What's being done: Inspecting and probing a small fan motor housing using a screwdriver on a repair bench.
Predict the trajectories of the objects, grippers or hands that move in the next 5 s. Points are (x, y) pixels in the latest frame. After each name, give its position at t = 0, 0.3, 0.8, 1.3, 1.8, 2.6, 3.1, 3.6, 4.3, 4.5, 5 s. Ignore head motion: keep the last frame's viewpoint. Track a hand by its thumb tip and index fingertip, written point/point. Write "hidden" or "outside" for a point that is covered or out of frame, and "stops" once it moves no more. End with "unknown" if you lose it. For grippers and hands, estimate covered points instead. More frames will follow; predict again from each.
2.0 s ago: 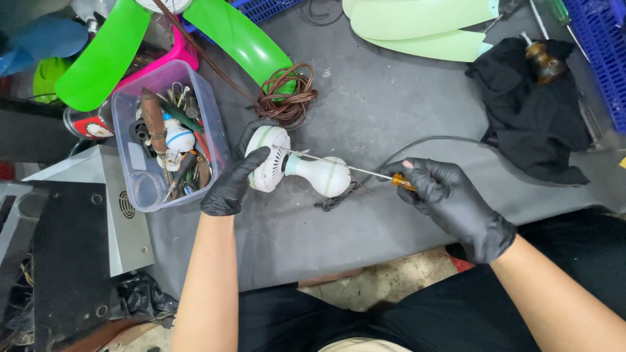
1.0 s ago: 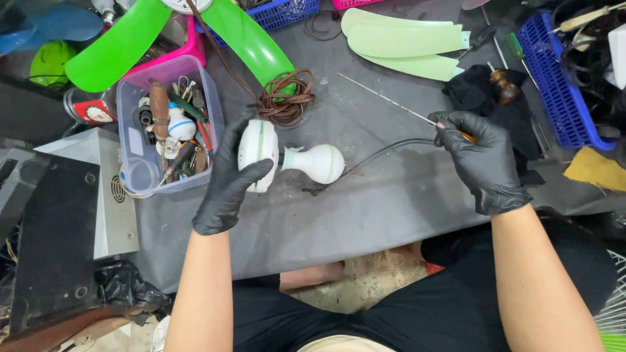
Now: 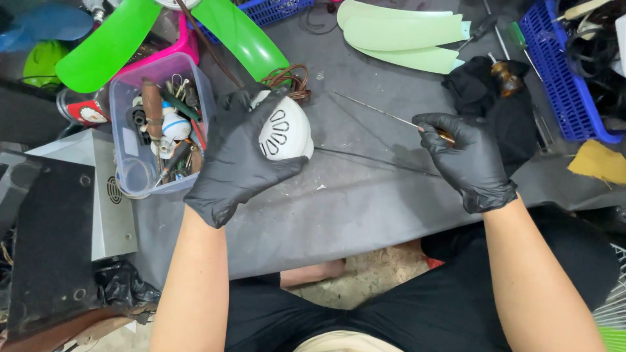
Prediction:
white fan motor housing with cord: (285, 131) (284, 131) (314, 166) (311, 155) (307, 150) (308, 146) (310, 147) (314, 150) (315, 156) (311, 153) (311, 152)
long screwdriver with orange handle: (403, 120) (408, 106) (414, 112) (392, 150) (375, 162) (366, 162) (372, 164) (381, 166) (385, 178) (380, 174) (379, 180)
left hand: (305, 160)/(288, 88) (300, 156)/(277, 86) (277, 133)/(290, 121) (273, 122)/(288, 119) (277, 130)/(290, 127) (272, 116)/(287, 112) (289, 114)/(298, 109) (291, 109)/(307, 102) (305, 138)/(292, 111) (301, 134)/(291, 110) (301, 133)/(291, 109)
right hand: (428, 128)/(419, 120) (441, 124)/(429, 111) (451, 125)/(445, 111) (441, 141)/(435, 135) (414, 171)/(413, 158) (402, 181)/(392, 163) (401, 177)/(388, 169) (410, 184)/(396, 164) (415, 170)/(426, 202) (405, 179)/(414, 198) (418, 185)/(418, 208)

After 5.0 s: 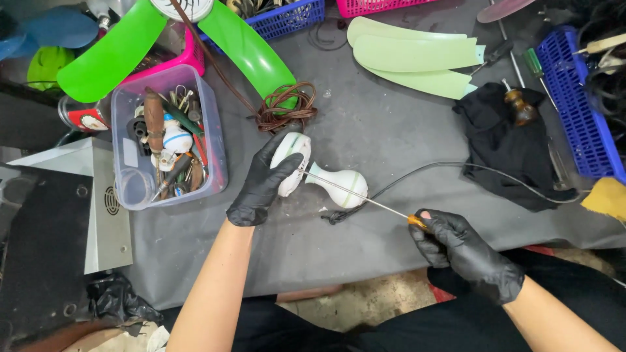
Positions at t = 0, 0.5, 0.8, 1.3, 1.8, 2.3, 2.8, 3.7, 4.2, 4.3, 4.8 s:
white fan motor housing with cord: (313, 175) (314, 175) (313, 172) (317, 168) (313, 163) (292, 172) (272, 177) (265, 170) (269, 172) (272, 170) (278, 167)
long screwdriver with orange handle: (381, 206) (383, 206) (382, 206) (387, 186) (378, 185) (360, 174) (346, 184) (347, 166) (332, 177) (339, 170) (358, 154)
left hand: (304, 155)/(294, 129) (302, 150)/(293, 128) (296, 149)/(285, 126) (306, 143)/(294, 121) (299, 139)/(288, 119) (253, 151)/(252, 129) (253, 159)/(238, 128) (242, 163)/(241, 139) (243, 157)/(247, 137) (244, 155)/(249, 134) (270, 177)/(248, 131)
right hand: (422, 213)/(421, 237) (408, 223)/(409, 215) (412, 201)/(411, 228) (411, 196)/(409, 194) (407, 189)/(402, 189) (397, 165)/(384, 163) (377, 190)/(376, 203) (386, 162)/(367, 163) (369, 187)/(351, 176) (382, 169)/(365, 167) (397, 163)/(393, 158)

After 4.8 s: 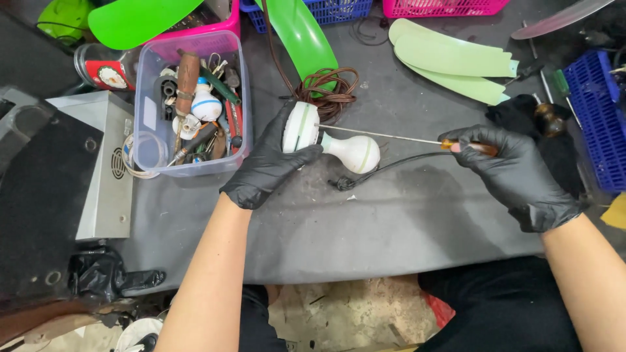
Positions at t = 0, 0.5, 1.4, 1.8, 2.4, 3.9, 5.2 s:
white fan motor housing with cord: (326, 142) (322, 141) (322, 160) (319, 153) (323, 146) (330, 153) (335, 157)
long screwdriver with orange handle: (411, 139) (414, 141) (423, 116) (409, 134) (409, 144) (396, 160) (398, 166)
left hand: (319, 149)/(298, 101) (305, 139)/(293, 99) (298, 141)/(291, 110) (298, 142)/(286, 110) (305, 142)/(285, 115) (313, 154)/(309, 113) (317, 167)/(316, 119)
right hand: (452, 151)/(448, 145) (458, 153)/(450, 150) (491, 131)/(480, 135) (480, 139)/(474, 142) (448, 159)/(447, 151) (439, 174)/(429, 164) (427, 175)/(417, 165)

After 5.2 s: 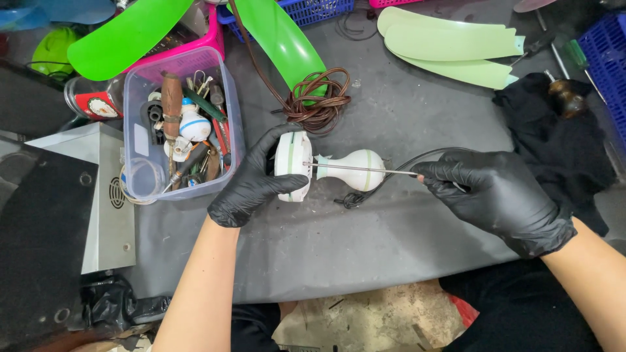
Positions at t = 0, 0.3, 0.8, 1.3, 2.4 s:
long screwdriver with orange handle: (393, 172) (401, 172) (402, 160) (405, 161) (400, 159)
right hand: (425, 178)/(414, 169) (454, 166)/(438, 163) (452, 136)/(436, 157) (454, 140)/(451, 144) (461, 135)/(439, 133)

